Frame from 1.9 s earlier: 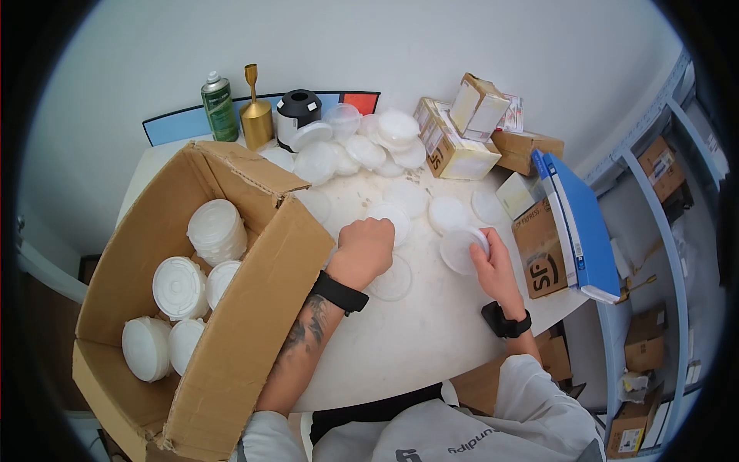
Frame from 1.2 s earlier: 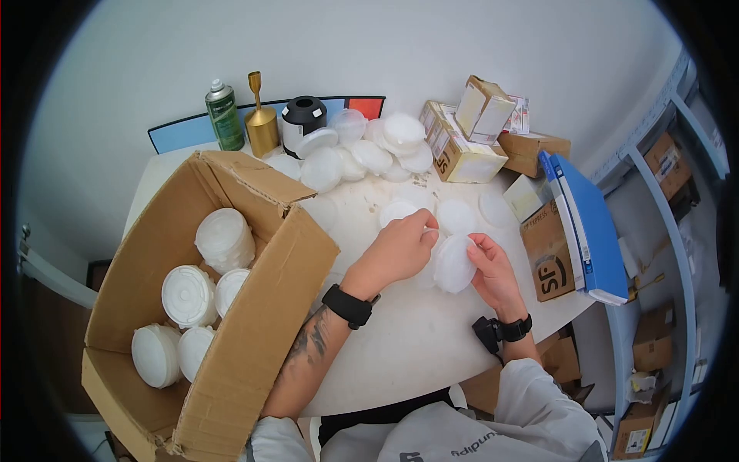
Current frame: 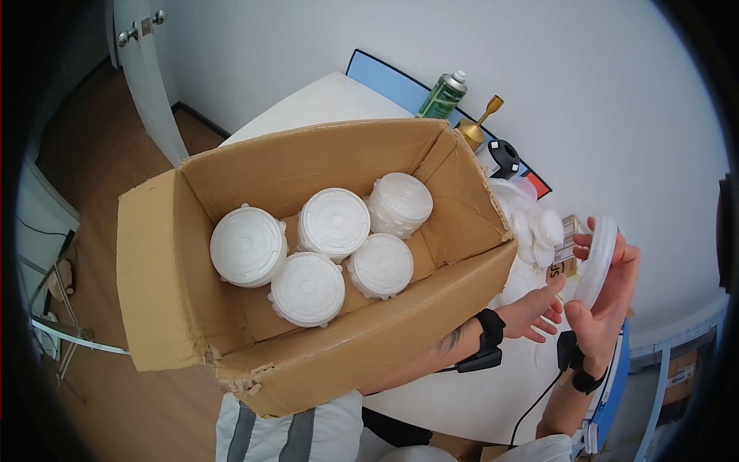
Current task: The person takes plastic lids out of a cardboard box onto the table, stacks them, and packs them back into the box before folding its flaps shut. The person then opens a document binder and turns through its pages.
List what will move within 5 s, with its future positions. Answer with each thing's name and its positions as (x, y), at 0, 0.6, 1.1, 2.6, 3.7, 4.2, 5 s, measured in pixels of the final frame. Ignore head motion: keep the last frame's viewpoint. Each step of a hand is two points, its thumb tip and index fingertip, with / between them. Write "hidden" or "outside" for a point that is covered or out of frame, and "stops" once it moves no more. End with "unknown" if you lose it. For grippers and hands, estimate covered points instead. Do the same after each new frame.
stack of translucent plastic lids: (593, 264) (372, 257) (386, 257) (377, 258) stops
stack of translucent plastic lids: hidden hidden hidden hidden (534, 308) (471, 221) (330, 216)
left hand: (562, 280)/(562, 310) (530, 253)/(535, 275) (530, 252)/(534, 274) (548, 253)/(543, 278) (511, 312)/(516, 286) (505, 303)/(511, 283) (487, 268)/(483, 244)
right hand: (569, 302)/(605, 246) (384, 260)/(387, 232) (393, 253)/(401, 235) (392, 265)/(411, 253) (532, 337)/(553, 301) (466, 288)/(489, 179) (334, 297)/(326, 173)

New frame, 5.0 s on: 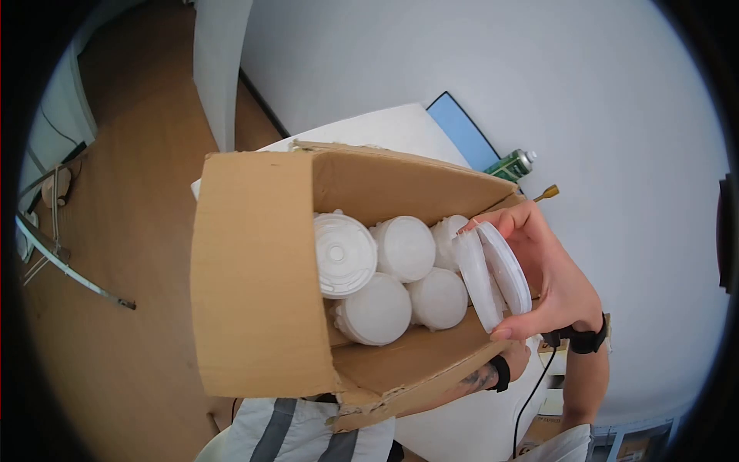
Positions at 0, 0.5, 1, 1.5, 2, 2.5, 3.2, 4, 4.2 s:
stack of translucent plastic lids: (493, 275) (643, 344) (591, 367) (585, 363) (567, 362) (531, 305) (377, 305) (373, 321) (369, 322)
left hand: (514, 328)/(515, 308) (593, 321)/(593, 330) (595, 355)/(588, 350) (578, 348)/(572, 343) (575, 329)/(567, 341) (573, 313)/(575, 340) (544, 292)/(554, 314) (510, 285)/(521, 300) (501, 287)/(512, 301)
right hand: (482, 338)/(490, 236) (653, 373)/(644, 310) (584, 380)/(602, 360) (584, 382)/(615, 367) (543, 372)/(574, 346) (513, 358)/(546, 273) (402, 307)/(413, 274) (382, 328)/(377, 288) (373, 349)/(382, 285)

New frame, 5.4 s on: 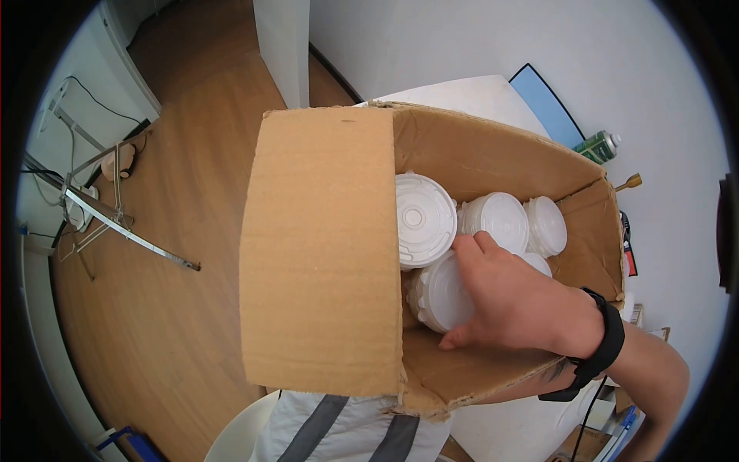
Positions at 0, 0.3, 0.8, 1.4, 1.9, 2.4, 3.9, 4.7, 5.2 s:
stack of translucent plastic lids: (446, 293) (444, 293) (443, 300) (452, 302) (456, 300) (453, 295) (466, 298) stops
stack of translucent plastic lids: hidden hidden hidden hidden hidden hidden (566, 411) (600, 376) (604, 376)
left hand: (546, 266)/(557, 273) (539, 262)/(550, 267) (525, 256)/(536, 259) (498, 247)/(509, 246) (475, 235)/(485, 232) (450, 223)/(460, 219) (569, 381)/(589, 362) (632, 345)/(628, 369) (639, 342)/(632, 369)
right hand: (455, 337)/(466, 257) (426, 331)/(457, 251) (440, 313)/(455, 256) (425, 316)/(460, 252) (447, 344)/(472, 271) (441, 334)/(467, 258) (564, 415)/(574, 419) (591, 390)/(622, 385) (594, 389)/(623, 382)

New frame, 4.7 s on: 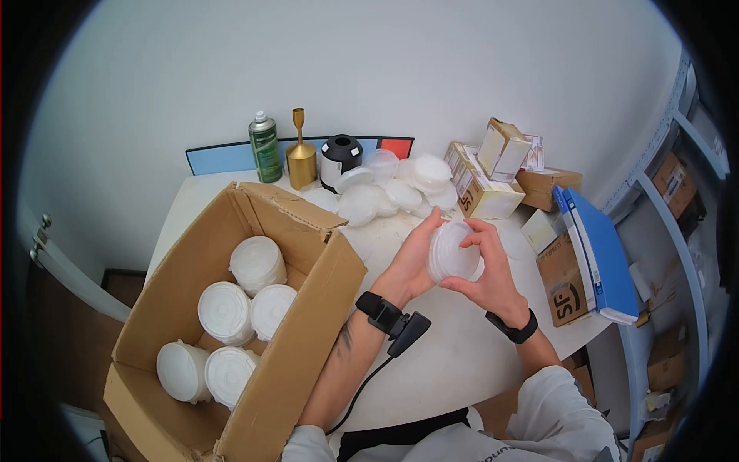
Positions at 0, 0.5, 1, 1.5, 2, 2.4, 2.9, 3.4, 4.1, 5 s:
stack of translucent plastic lids: (454, 253) (455, 249) (412, 205) (270, 315) stops
stack of translucent plastic lids: hidden hidden hidden hidden hidden (507, 244) (447, 231) (444, 222) (194, 296) (214, 318)
left hand: (432, 208)/(462, 219) (428, 201)/(463, 217) (422, 207)/(459, 219) (409, 216)/(437, 210) (439, 214)/(441, 220) (427, 273)/(425, 234) (424, 279)/(424, 253) (425, 217)/(429, 223) (361, 224)/(372, 225) (346, 249)/(340, 239)
right hand: (441, 285)/(465, 244) (440, 283)/(458, 243) (384, 263)/(402, 197) (251, 334)/(245, 298) (391, 132)/(400, 127) (493, 254)/(506, 236) (443, 247)/(454, 223) (452, 237)/(452, 221) (208, 323)/(191, 276) (242, 336)/(204, 302)

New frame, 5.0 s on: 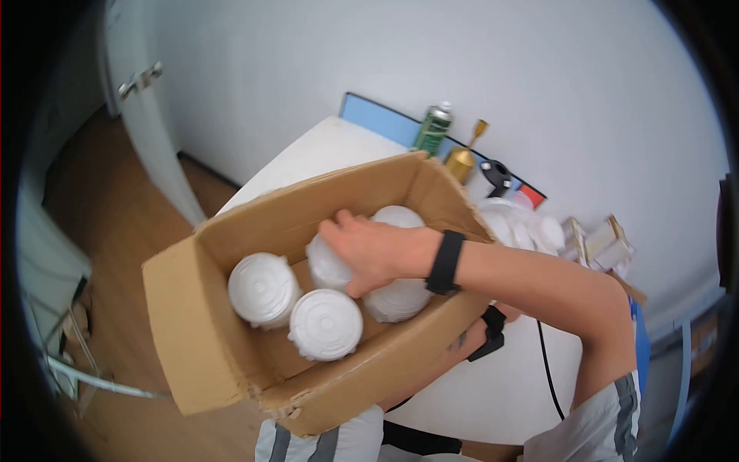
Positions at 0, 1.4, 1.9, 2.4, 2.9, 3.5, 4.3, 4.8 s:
stack of translucent plastic lids: hidden (561, 278) (550, 280) (519, 191) (387, 220) (400, 215) stops
stack of translucent plastic lids: hidden hidden hidden hidden hidden hidden (562, 263) (613, 268)
left hand: (483, 261)/(481, 251) (540, 243)/(551, 255) (545, 248)/(562, 262) (548, 255)/(554, 279) (531, 243)/(539, 266) (558, 255)/(558, 280) (528, 253)/(520, 257) (530, 252)/(536, 262)
right hand: (359, 289)/(334, 237) (580, 283)/(582, 273) (545, 293)/(568, 268) (511, 231)/(543, 175) (398, 247)/(388, 213) (431, 190)/(421, 170) (554, 269)/(556, 255) (591, 276)/(597, 257)

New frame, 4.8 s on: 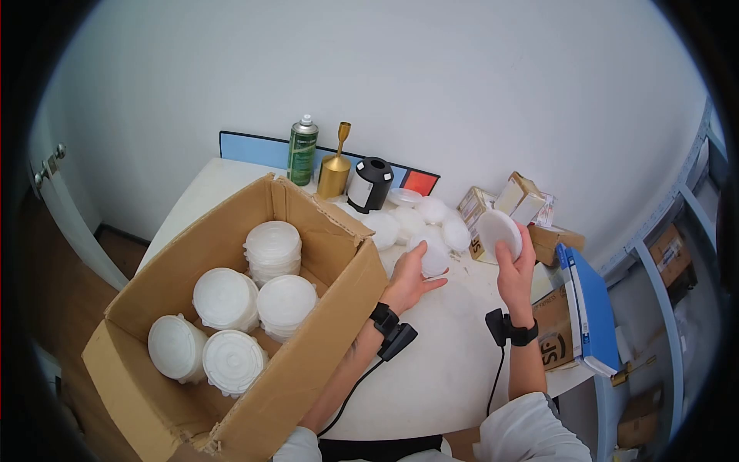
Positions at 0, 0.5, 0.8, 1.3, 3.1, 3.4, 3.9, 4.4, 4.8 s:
stack of translucent plastic lids: (499, 236) (429, 263) (411, 265) (404, 275) (167, 342) stops
clear round plastic lid: hidden hidden hidden hidden hidden hidden hidden (408, 268) (446, 251)
left hand: (420, 238)/(434, 245) (418, 230)/(448, 239) (422, 230)/(454, 247) (424, 226)/(458, 241) (436, 256)/(435, 259) (425, 281)/(418, 276) (395, 268)/(388, 232) (378, 255)/(377, 239) (378, 256)/(377, 243)
right hand: (490, 244)/(493, 223) (439, 279)/(445, 246) (444, 268)/(447, 244) (455, 258)/(453, 241) (310, 156)/(328, 140) (430, 229)/(429, 202) (432, 278)/(429, 248) (411, 273)/(421, 243) (454, 247)/(451, 237)

